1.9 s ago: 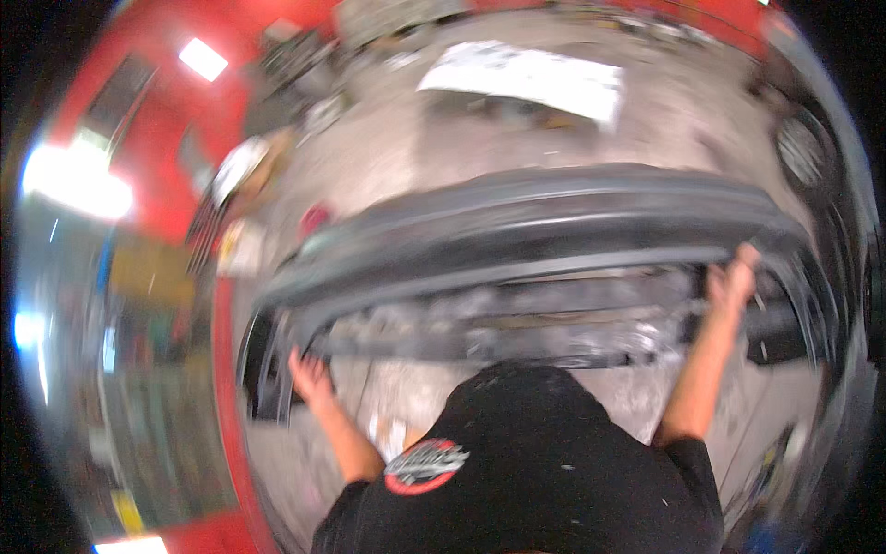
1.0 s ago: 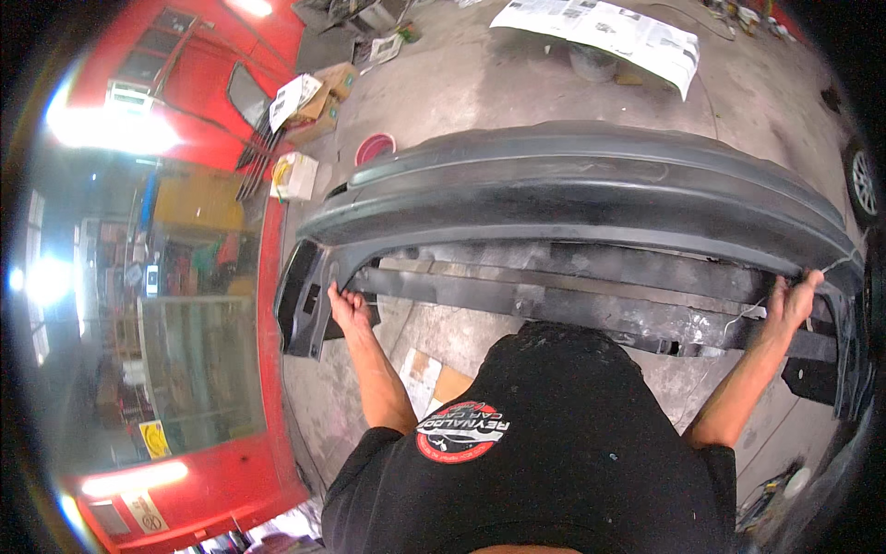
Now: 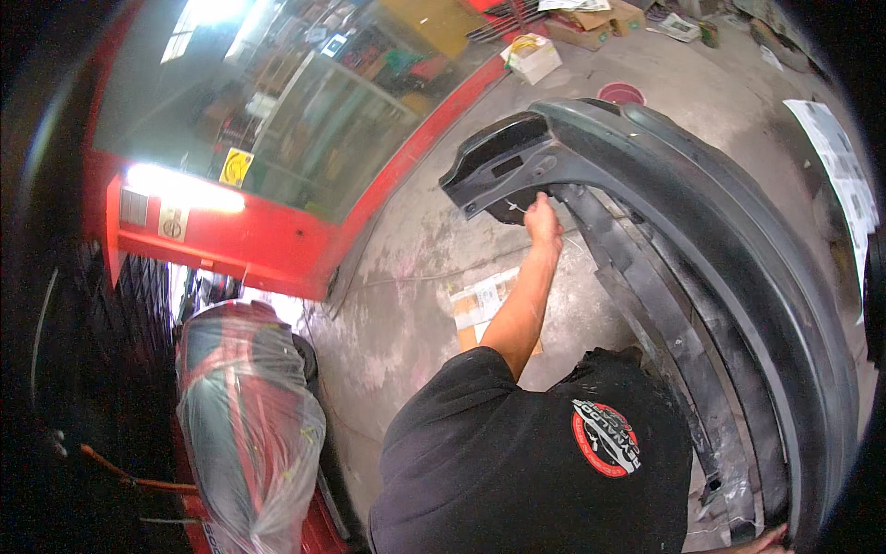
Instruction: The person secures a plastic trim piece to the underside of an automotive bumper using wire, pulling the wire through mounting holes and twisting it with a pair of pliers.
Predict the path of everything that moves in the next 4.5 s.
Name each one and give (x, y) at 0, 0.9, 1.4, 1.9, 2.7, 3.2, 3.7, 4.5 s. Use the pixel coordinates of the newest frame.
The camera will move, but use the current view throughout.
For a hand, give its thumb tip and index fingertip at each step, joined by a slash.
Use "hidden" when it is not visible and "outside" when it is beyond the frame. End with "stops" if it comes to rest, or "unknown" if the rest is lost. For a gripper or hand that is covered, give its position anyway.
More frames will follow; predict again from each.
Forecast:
dark gray plastic car bumper: (741, 235) (738, 228) (736, 225) (769, 309) (818, 447) stops
metal pliers: hidden hidden hidden hidden outside (629, 431) (746, 453) (742, 455)
thin metal wire: hidden hidden hidden (766, 529) (689, 468) (621, 415) (629, 439) (639, 474)
thin metal wire: (518, 208) (523, 219) (506, 200) hidden hidden (644, 374) (603, 379) (645, 433)
left hand: (544, 191)/(550, 206) (551, 204)/(558, 218) (522, 178)/(530, 186) (515, 187)/(524, 192) (608, 364)/(603, 364) (628, 385)/(624, 405) (585, 394)/(579, 393) (617, 441)/(624, 441)

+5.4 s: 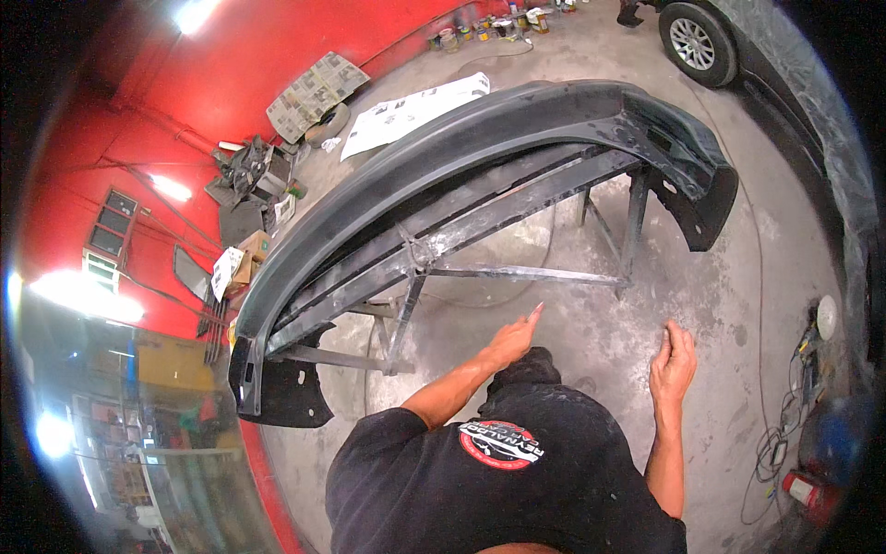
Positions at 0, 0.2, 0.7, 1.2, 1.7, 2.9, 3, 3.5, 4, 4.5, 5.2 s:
thin metal wire: (664, 298) (679, 258) (657, 152) (647, 137) (649, 139) (644, 137) (643, 139) (634, 138) (632, 149) hidden hidden
thin metal wire: (540, 301) (567, 293) hidden hidden hidden hidden hidden hidden hidden hidden (488, 202)
left hand: (520, 338)/(535, 309) (554, 314)/(569, 295) (616, 226)/(617, 219) (628, 219)/(629, 215) (615, 220)/(617, 217) (610, 217)/(612, 218) (610, 217)/(612, 218) (607, 218)/(609, 221) (598, 215)/(600, 220) (546, 192)/(553, 203) (405, 185)/(422, 190)
right hand: (671, 337)/(670, 323) (693, 311)/(692, 300) (703, 199)/(687, 167) (693, 174)/(676, 149) (697, 178)/(680, 159) (680, 142)/(673, 145) (672, 157)/(665, 156) (660, 139)/(650, 144) (669, 161)/(655, 155) (664, 168)/(655, 156) (661, 163)/(651, 155)

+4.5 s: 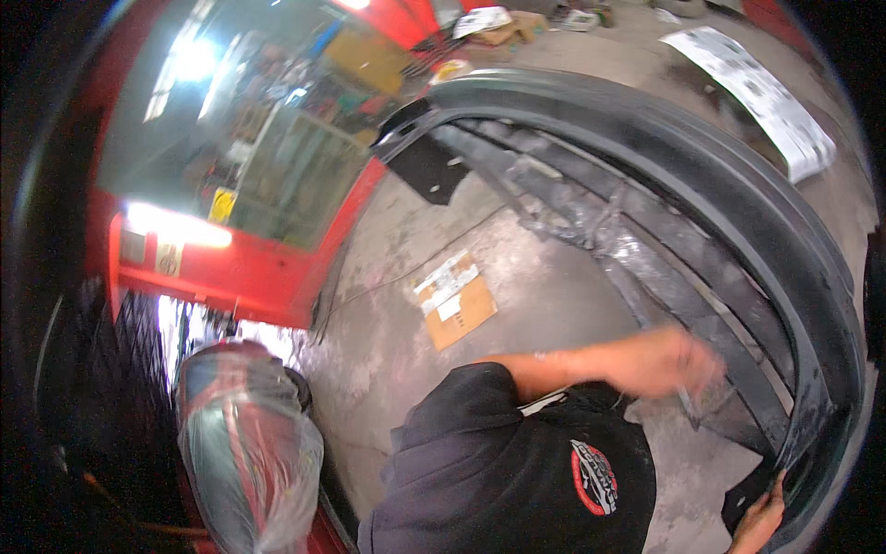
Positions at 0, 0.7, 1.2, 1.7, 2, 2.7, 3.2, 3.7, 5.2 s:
dark gray plastic car bumper: (706, 155) (697, 136) (703, 146) (741, 203) (741, 201) (747, 189) stops
thin metal wire: hidden hidden hidden (791, 460) (799, 439) (797, 446) (793, 441) (796, 443) (772, 433)
thin metal wire: hidden (706, 268) (702, 277) (680, 285) (685, 280) (714, 376) (722, 429) (731, 426) hidden
left hand: (709, 379)/(704, 383) (671, 159)/(680, 181) (690, 176)/(693, 204) (667, 171)/(673, 195) (662, 169)/(669, 193) (689, 385)/(690, 395) (762, 394)/(767, 391) (783, 408)/(794, 401) (759, 423)/(749, 434)
right hand: (768, 488)/(784, 471) (778, 477)/(790, 459) (752, 493)/(774, 472) (782, 485)/(785, 478) (789, 467)/(792, 462) (793, 470)/(795, 455) (790, 466)/(792, 451) (788, 469)/(792, 454) (735, 462)/(754, 452)

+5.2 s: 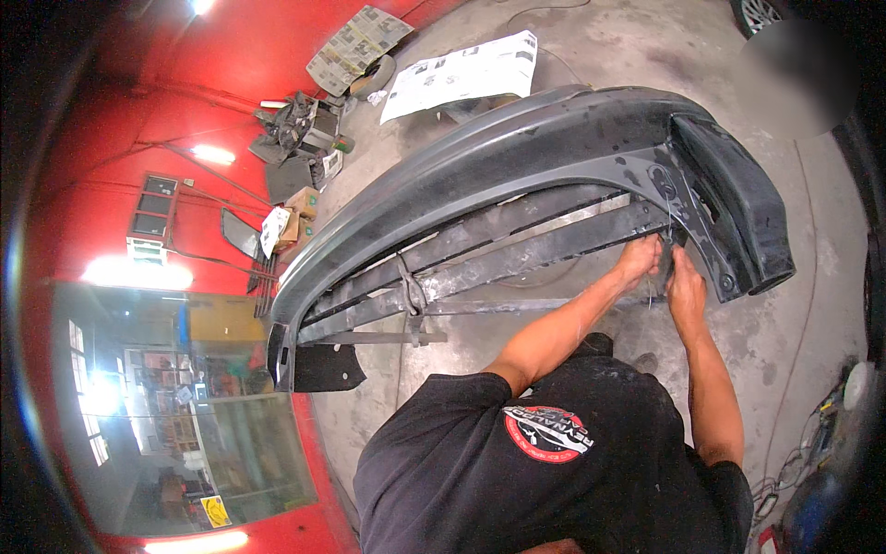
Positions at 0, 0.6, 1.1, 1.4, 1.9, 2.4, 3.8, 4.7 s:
left hand: (655, 234)/(659, 249) (650, 229)/(657, 238) (652, 234)/(656, 243) (660, 244)/(665, 257) (675, 241)/(677, 255) (660, 244)/(658, 244) (659, 260)/(657, 278) (660, 245)/(670, 249)
right hand: (678, 272)/(676, 248) (688, 283)/(685, 260) (673, 265)/(671, 252) (662, 259)/(661, 256) (640, 250)/(640, 243) (669, 274)/(669, 262) (643, 265)/(648, 250) (671, 243)/(680, 241)

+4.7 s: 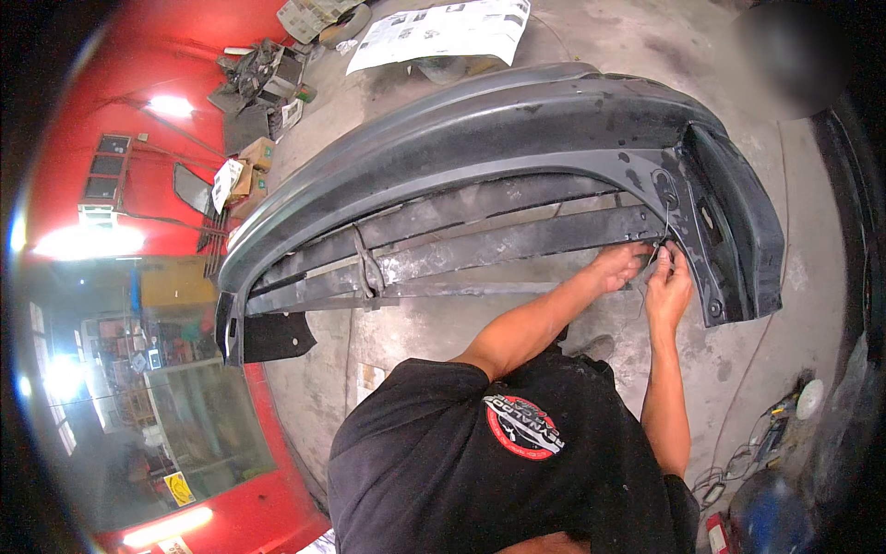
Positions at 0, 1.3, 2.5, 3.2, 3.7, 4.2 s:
metal pliers: (368, 265) (368, 265) (368, 265) (368, 265) (370, 256) (351, 254)
thin metal wire: hidden hidden (461, 380) (423, 272) (359, 273) (432, 266)
left hand: (642, 245)/(652, 250) (584, 251)/(592, 256) (464, 385)/(464, 379) (399, 311)/(400, 307) (374, 250)/(365, 243) (353, 249)/(358, 238)
right hand: (660, 250)/(667, 248) (654, 255)/(662, 240) (525, 299)/(515, 302) (529, 204)/(537, 189) (493, 194)/(510, 175) (456, 313)/(467, 298)

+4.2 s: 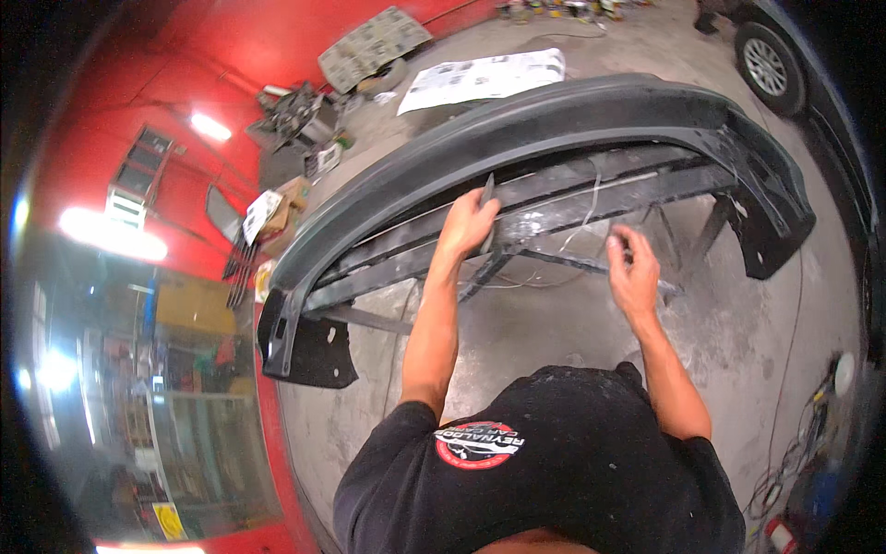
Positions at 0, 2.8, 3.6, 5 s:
metal pliers: (489, 208) (866, 309) (810, 251) (724, 250)
thin metal wire: hidden (753, 165) (753, 165) (719, 196)
left hand: (495, 199)/(490, 199) (843, 222)/(846, 207) (737, 187)/(740, 195) (730, 205)/(731, 205)
right hand: (617, 243)/(622, 231) (868, 283)/(857, 247) (800, 264)/(792, 254) (722, 263)/(722, 262)

